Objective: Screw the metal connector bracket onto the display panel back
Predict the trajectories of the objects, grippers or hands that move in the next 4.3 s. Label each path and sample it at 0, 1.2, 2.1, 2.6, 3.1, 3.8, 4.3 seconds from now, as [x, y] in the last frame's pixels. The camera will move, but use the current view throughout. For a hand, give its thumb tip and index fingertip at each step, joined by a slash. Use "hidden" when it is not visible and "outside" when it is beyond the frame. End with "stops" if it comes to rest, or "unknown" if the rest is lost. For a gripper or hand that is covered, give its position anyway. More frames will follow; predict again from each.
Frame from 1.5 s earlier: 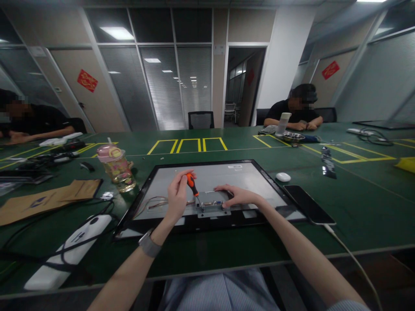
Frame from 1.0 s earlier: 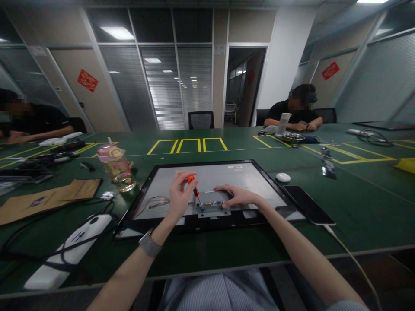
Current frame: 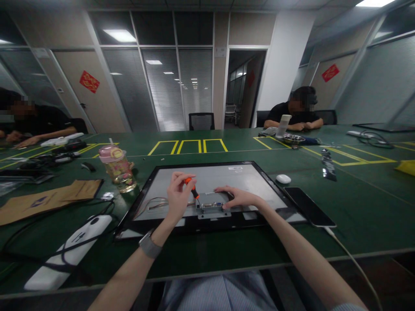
left hand: [195, 180]/[195, 176] [187, 178]/[193, 172] [188, 179]/[195, 173] [196, 182]/[198, 177] stops

